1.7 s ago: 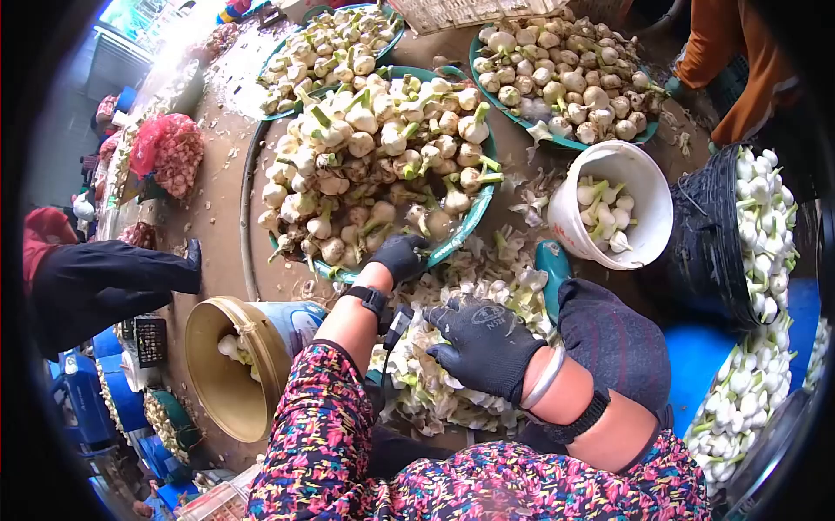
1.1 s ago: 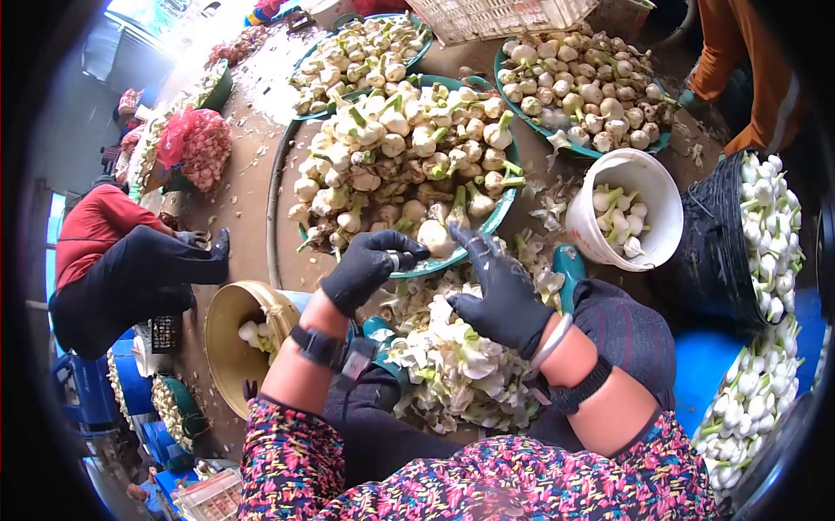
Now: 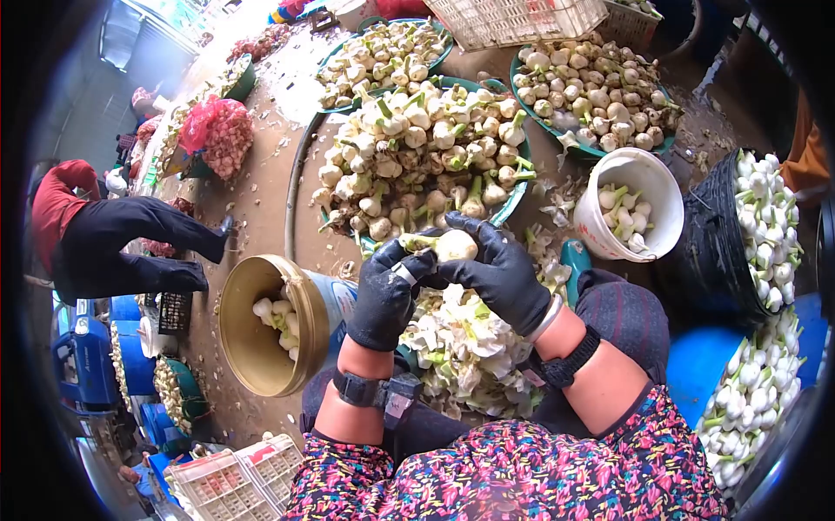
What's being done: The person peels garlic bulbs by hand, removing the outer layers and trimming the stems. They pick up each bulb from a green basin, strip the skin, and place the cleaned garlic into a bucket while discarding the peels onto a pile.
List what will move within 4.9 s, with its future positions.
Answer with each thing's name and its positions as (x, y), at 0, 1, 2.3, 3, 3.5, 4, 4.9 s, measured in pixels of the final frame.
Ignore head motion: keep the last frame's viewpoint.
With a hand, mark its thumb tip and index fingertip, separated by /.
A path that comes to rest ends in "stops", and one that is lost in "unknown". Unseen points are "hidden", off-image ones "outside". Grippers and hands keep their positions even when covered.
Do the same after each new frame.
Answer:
garlic bulb with green stem: (453, 246) (416, 250) (444, 255) (444, 244) (454, 252) (462, 248) (455, 274)
left hand: (427, 262)/(436, 242) (381, 251)/(397, 247) (413, 255)/(418, 238) (408, 262)/(412, 244) (433, 258)/(433, 241) (425, 270)/(438, 252) (426, 278)/(434, 267)
right hand: (451, 260)/(448, 221) (454, 313)/(447, 290) (471, 253)/(477, 249) (480, 245)/(477, 242) (449, 279)/(449, 224) (460, 263)/(461, 222) (467, 248)/(464, 252)

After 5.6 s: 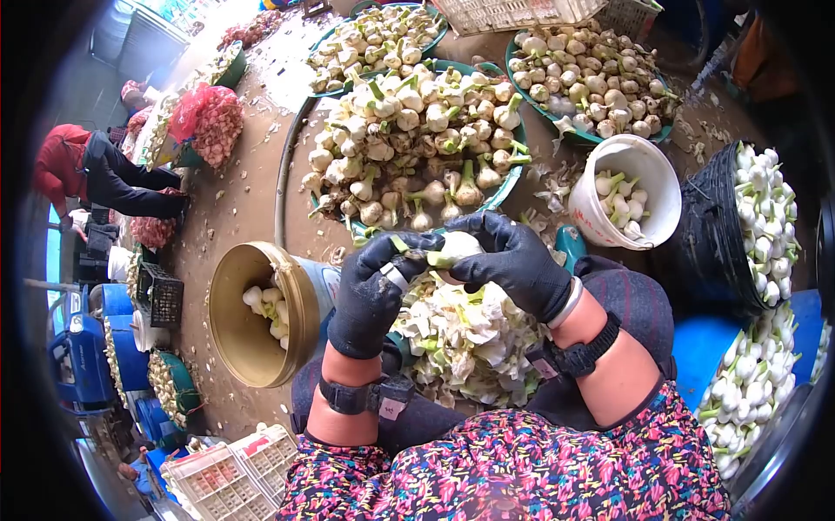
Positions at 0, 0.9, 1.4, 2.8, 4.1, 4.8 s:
garlic bulb with green stem: (458, 253) (433, 235) (447, 249) (433, 253) hidden hidden
garlic bulb with short stem: (420, 220) (420, 220) (420, 220) (420, 220) (431, 210) (436, 289)
left hand: (422, 267)/(428, 244) (432, 257)/(433, 209) (451, 268)/(450, 226) (412, 244)/(416, 227) (421, 205)/(425, 202) (401, 313)/(411, 300)
right hand: (459, 268)/(447, 230) (464, 242)/(461, 213) (472, 253)/(471, 261) (456, 263)/(452, 233) (462, 257)/(464, 217) (439, 314)/(430, 261)

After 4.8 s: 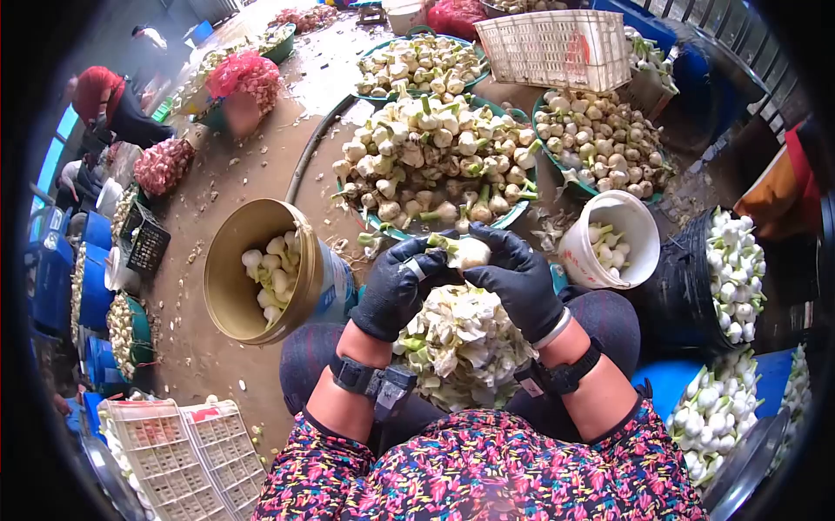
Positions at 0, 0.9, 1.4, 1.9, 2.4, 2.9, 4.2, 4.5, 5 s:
garlic bulb with short stem: (470, 254) (458, 304) (430, 268) (418, 285) (410, 299) (401, 274) hidden hidden hidden
large garlic bulb with green stem: hidden hidden hidden hidden hidden hidden (460, 194) (454, 206) (489, 165)
left hand: (442, 262)/(453, 253) (420, 300)/(425, 287) (402, 284)/(401, 265) (408, 295)/(407, 272) (372, 323)/(380, 295) (366, 283)/(383, 264) (406, 215)/(411, 205) (440, 231)/(435, 218) (432, 199)/(439, 184)
right hand: (473, 270)/(472, 228) (456, 287)/(426, 307) (411, 306)/(402, 267) (380, 315)/(378, 318) (399, 327)/(391, 279) (441, 357)/(435, 340) (508, 191)/(504, 188) (514, 180)/(511, 178) (467, 226)/(480, 171)

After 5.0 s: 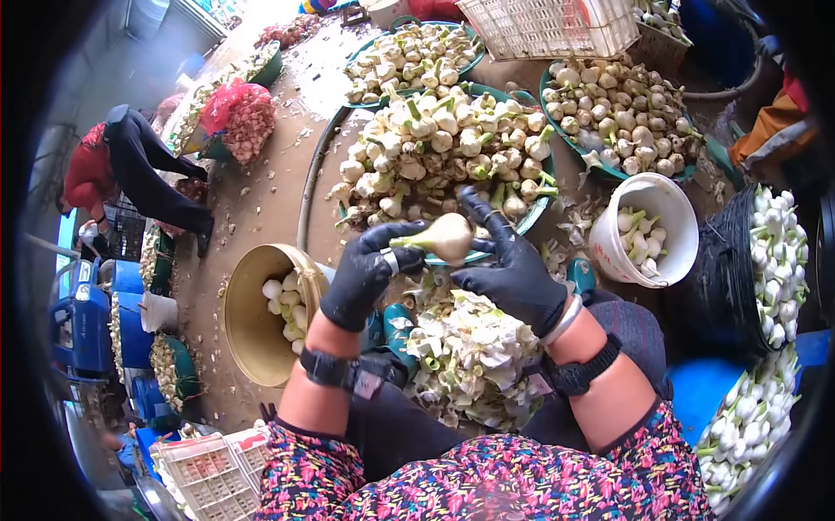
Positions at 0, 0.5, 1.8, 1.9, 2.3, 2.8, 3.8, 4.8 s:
large garlic bulb with green stem: (447, 238) (454, 269) (419, 288) (400, 282) (420, 284) (322, 255) hidden hidden
garlic bulb with long stem: hidden hidden hidden (454, 248) (454, 248) (454, 248) (467, 233) (460, 274)
left hand: (413, 249)/(422, 225) (426, 264)/(434, 239) (398, 273)/(409, 251) (383, 265)/(396, 245) (389, 257)/(409, 239) (306, 253)/(306, 237) (444, 250)/(448, 240) (428, 267)/(440, 251)
right hand: (458, 278)/(469, 201) (464, 269)/(464, 229) (460, 304)/(459, 285) (452, 348)/(454, 334) (452, 283)/(462, 260) (458, 337)/(471, 329) (474, 279)/(477, 222) (467, 260)/(457, 255)

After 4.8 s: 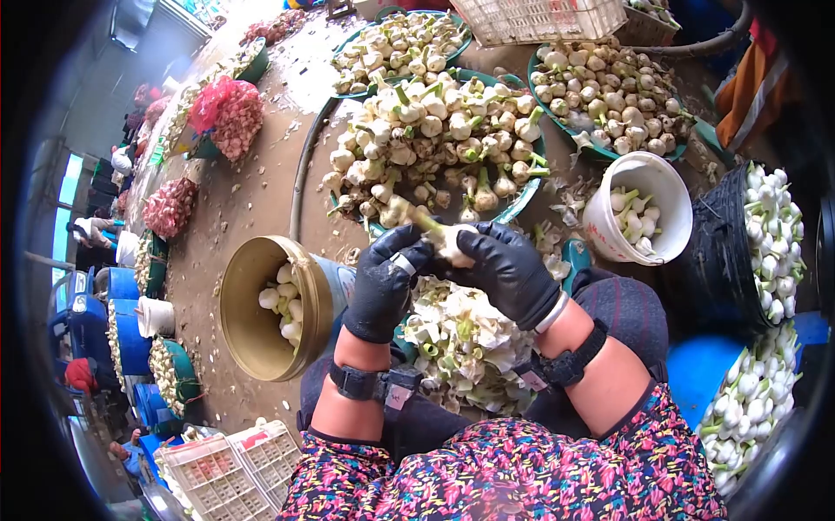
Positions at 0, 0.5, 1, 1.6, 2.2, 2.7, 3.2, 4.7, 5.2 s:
garlic bulb with long stem: (455, 245) (458, 250) (458, 287) (447, 250) (436, 257) (434, 256) (412, 276) hidden hidden
tan garlic bulb with green stem: (468, 214) (468, 214) (468, 214) (468, 214) (468, 214) (468, 214) (468, 214) (456, 205) (445, 251)
left hand: (423, 245)/(434, 229) (425, 256)/(436, 236) (412, 246)/(420, 227) (427, 259)/(433, 236) (432, 261)/(434, 245) (424, 258)/(427, 237) (432, 263)/(433, 249) (434, 228)/(450, 217) (421, 249)/(429, 238)
right hand: (462, 237)/(451, 232) (465, 234)/(453, 230) (467, 242)/(447, 283) (454, 259)/(443, 234) (455, 273)/(465, 262) (458, 265)/(459, 245) (462, 276)/(465, 269) (481, 248)/(471, 196) (439, 282)/(444, 220)

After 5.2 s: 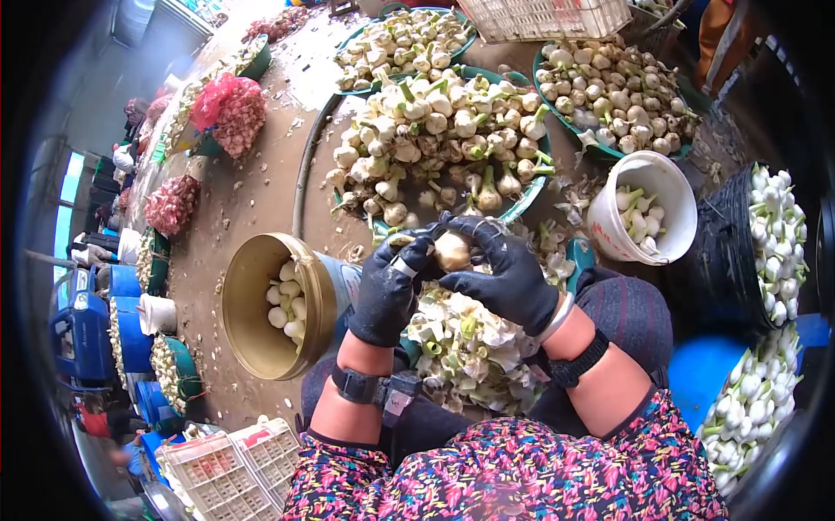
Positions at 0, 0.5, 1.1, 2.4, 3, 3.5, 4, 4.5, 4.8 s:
tan garlic bulb with green stem: (451, 250) (463, 241) (457, 286) (464, 253) (454, 261) (426, 243) (426, 236) (473, 241) (460, 257)
left hand: (428, 248)/(436, 237) (435, 254)/(443, 238) (428, 254)/(435, 234) (447, 267)/(446, 243) (430, 258)/(437, 233) (392, 243)/(403, 221) (399, 248)/(407, 239) (443, 276)/(442, 257) (436, 267)/(436, 233)
right hand: (446, 281)/(451, 218) (458, 258)/(460, 216) (458, 246)/(439, 276) (448, 273)/(464, 217) (461, 247)/(457, 236) (467, 340)/(455, 330) (456, 271)/(467, 249) (492, 231)/(473, 221) (460, 278)/(451, 247)

